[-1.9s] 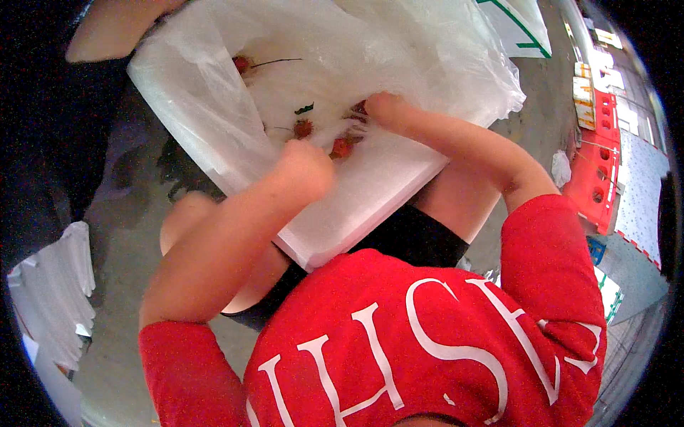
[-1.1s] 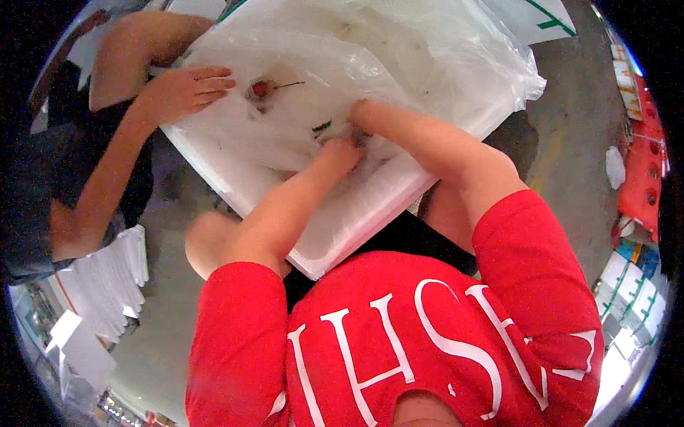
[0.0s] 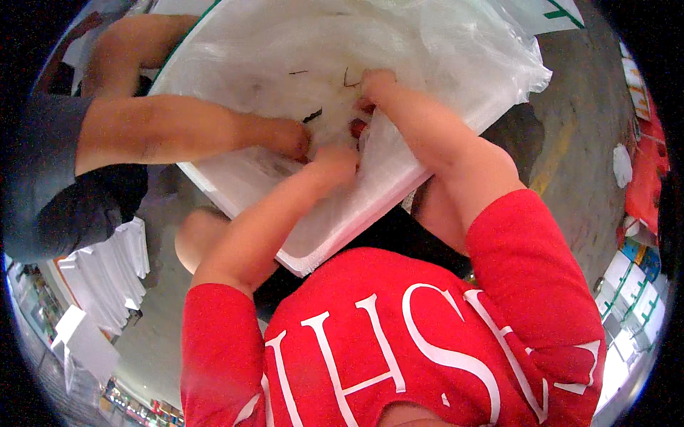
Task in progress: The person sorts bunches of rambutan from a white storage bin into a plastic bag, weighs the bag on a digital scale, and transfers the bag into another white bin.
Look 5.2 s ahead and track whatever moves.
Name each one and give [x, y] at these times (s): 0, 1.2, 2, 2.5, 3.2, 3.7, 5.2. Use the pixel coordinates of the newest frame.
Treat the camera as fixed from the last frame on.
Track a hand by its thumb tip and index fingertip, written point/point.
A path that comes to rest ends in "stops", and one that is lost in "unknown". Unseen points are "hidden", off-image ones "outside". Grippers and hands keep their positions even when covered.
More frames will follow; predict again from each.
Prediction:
small bunch of red rambutan: [356, 162] [307, 174] [311, 29] hidden hidden hidden hidden
large bunch of red rambutan: [364, 105] [347, 73] outside outside outside hidden hidden
left hand: [348, 179]/[350, 170] [302, 172]/[303, 162] [314, 49]/[304, 24] unknown
right hand: [364, 109]/[367, 97] [346, 87]/[329, 69] outside outside outside [140, 48]/[154, 59] [344, 164]/[345, 153]

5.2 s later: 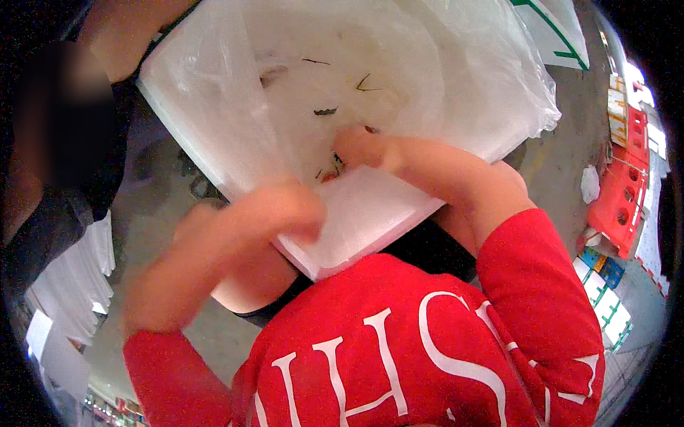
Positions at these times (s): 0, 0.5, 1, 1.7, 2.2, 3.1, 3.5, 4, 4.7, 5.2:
clear plastic liner bag: [342, 96] [342, 96] [342, 96] [342, 96] [342, 96] [342, 96] [342, 96] [342, 96] [342, 96] [322, 124]
small bunch of red-orange rambutan: [332, 172] [349, 135] [388, 110] [404, 112] [407, 112] [410, 76] [401, 36] hidden hidden hidden
small bunch of red rambutan: hidden hidden [299, 87] [283, 72] [254, 80] hidden hidden hidden hidden hidden
handful of red-orange rambutan: hidden hidden hidden hidden hidden [256, 72] [256, 72] [254, 72] [252, 71] [278, 104]
left hand: [296, 228]/[296, 227] [326, 169]/[328, 161] [302, 125]/[288, 120] [241, 90]/[233, 75] [220, 99]/[211, 90] unknown
right hand: [345, 161]/[345, 149] [347, 147]/[358, 139] [354, 122]/[370, 116] [384, 119]/[377, 116] [394, 129]/[393, 123] [394, 77]/[384, 69] [406, 28]/[381, 22] unknown

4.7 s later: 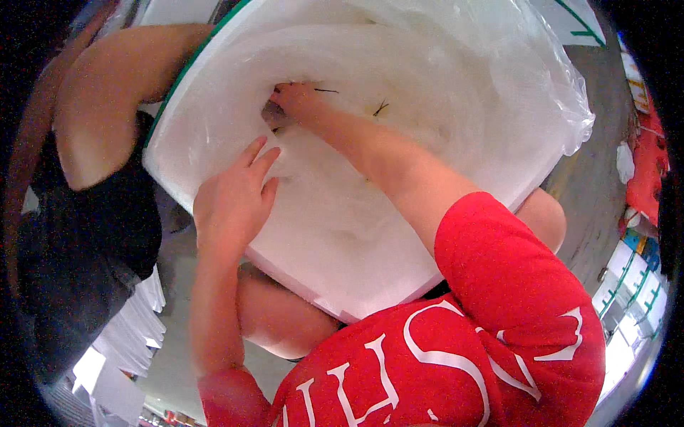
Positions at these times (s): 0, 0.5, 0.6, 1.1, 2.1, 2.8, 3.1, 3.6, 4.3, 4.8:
clear plastic liner bag: [369, 117] [356, 160] [357, 162] [372, 161] [376, 148] [423, 151] [578, 204] [398, 109] [452, 72] [486, 112]
handful of red-orange rambutan: [275, 107] [307, 141] [283, 145] [310, 136] [375, 121] [459, 108] [501, 107] [568, 111] [328, 225] [579, 39]
left hand: [272, 177]/[266, 154] [254, 161]/[239, 188] [250, 166]/[236, 194] [245, 177]/[231, 208] [268, 163]/[244, 171] [173, 250]/[161, 186] [187, 251]/[175, 183] [345, 240]/[351, 199] [311, 173]/[317, 153] [318, 158]/[311, 118]
right hand: [282, 107]/[278, 99] [284, 144]/[292, 144] [269, 144]/[279, 142] [248, 124]/[254, 117] [384, 141]/[371, 120] [562, 151]/[551, 107] [636, 212]/[640, 153] [557, 145]/[538, 74] [372, 259]/[350, 232] unknown

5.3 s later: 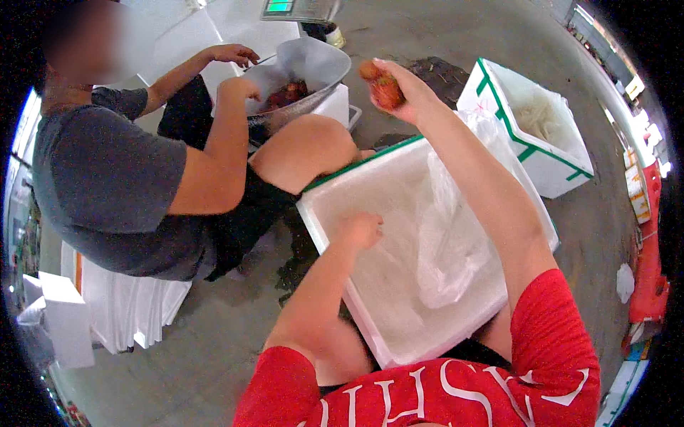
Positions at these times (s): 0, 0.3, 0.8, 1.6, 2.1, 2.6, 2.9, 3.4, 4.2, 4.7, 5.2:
clear plastic liner bag: [454, 224] [454, 224] [457, 210] [465, 207] stops
handful of red-orange rambutan: [383, 85] [313, 53] hidden hidden hidden hidden hidden hidden hidden hidden hidden
left hand: [380, 232]/[379, 224] [395, 231]/[393, 226] [389, 231]/[385, 223] [385, 232]/[383, 219] [385, 232]/[383, 220] [396, 222]/[380, 225] stops
right hand: [378, 58]/[372, 66] [318, 23]/[316, 28] [460, 126]/[454, 119] [529, 214]/[549, 205] stops

